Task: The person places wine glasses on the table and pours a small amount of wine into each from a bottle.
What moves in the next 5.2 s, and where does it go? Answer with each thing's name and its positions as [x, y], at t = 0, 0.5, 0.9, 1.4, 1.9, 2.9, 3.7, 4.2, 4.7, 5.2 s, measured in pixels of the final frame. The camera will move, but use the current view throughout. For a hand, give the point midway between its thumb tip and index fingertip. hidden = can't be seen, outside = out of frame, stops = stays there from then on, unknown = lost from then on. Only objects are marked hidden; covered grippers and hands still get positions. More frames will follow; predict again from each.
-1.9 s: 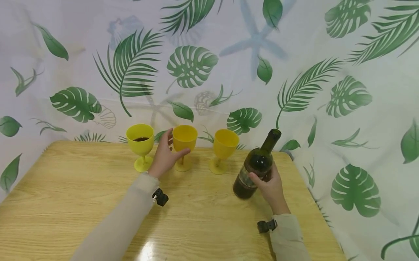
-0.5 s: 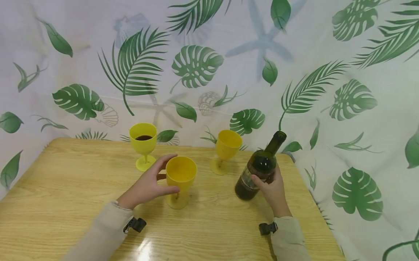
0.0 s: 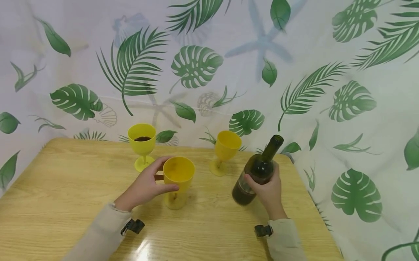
dark green wine bottle: [257, 172] [242, 172] [237, 173] [239, 171] [240, 167] [239, 164] stops
right hand: [257, 163] [241, 168] [236, 170] [235, 168] [233, 165] stops

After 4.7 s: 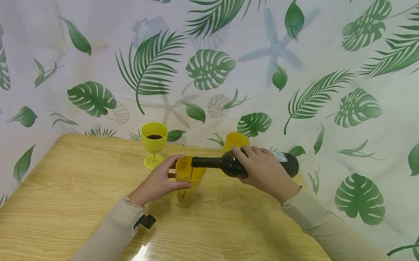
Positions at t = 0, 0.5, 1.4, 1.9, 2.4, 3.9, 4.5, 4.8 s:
yellow plastic goblet: [189, 178] [190, 179] [190, 179] [197, 179] [199, 178] [195, 181] stops
left hand: [198, 167] [198, 167] [199, 168] [205, 168] [208, 166] [204, 169] stops

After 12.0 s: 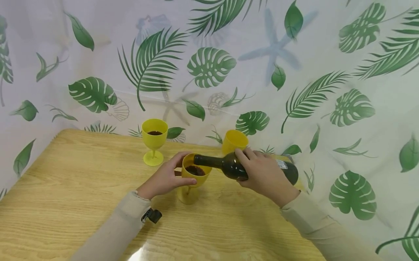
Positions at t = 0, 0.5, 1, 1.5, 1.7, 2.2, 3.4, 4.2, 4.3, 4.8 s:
yellow plastic goblet: [195, 175] [194, 176] [194, 176] [195, 176] [195, 176] [194, 175] [194, 174] [197, 168] [197, 166] [194, 148]
dark green wine bottle: [248, 167] [236, 172] [229, 172] [229, 170] [234, 169] [240, 172] [243, 174] [253, 172] stops
left hand: [204, 164] [203, 164] [204, 164] [203, 164] [203, 165] [203, 165] [204, 165] [207, 158] [207, 155] [202, 141]
right hand: [241, 164] [234, 168] [229, 168] [228, 166] [233, 162] [242, 166] [245, 169] [254, 166] stops

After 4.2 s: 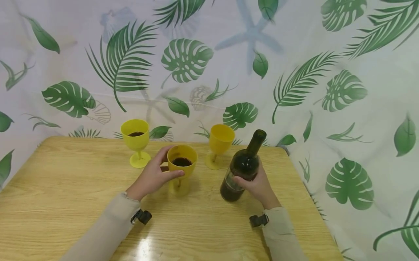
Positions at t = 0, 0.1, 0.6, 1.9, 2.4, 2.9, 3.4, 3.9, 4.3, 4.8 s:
yellow plastic goblet: [181, 167] [182, 165] [178, 147] [178, 142] stops
yellow plastic goblet: [220, 142] [220, 142] [220, 142] [220, 142] [220, 142] [223, 145] [222, 145] [208, 163] [182, 173] [177, 172]
dark green wine bottle: [242, 168] [243, 168] [243, 167] [254, 166] stops
left hand: [191, 156] [191, 154] [186, 139] [211, 151] [221, 141] [225, 140] [226, 140] [212, 157] [188, 165] [183, 164]
right hand: [243, 162] [244, 161] [245, 161] [255, 160] [256, 160] [256, 161] [255, 160] [256, 160] [256, 162] [262, 156]

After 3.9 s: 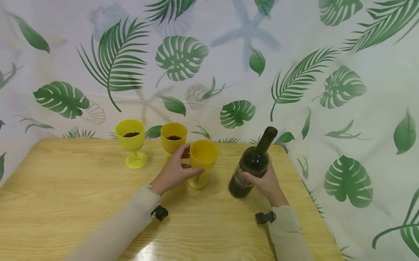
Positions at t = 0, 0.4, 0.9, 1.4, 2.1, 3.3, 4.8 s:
yellow plastic goblet: [202, 161] [177, 170] [172, 170] stops
dark green wine bottle: [251, 165] [252, 165] [252, 164] [251, 164] [250, 163] [238, 157] [228, 153]
left hand: [207, 155] [183, 163] [178, 162] stops
right hand: [252, 158] [252, 160] [259, 154] [254, 154] [254, 157] [240, 155] [228, 151]

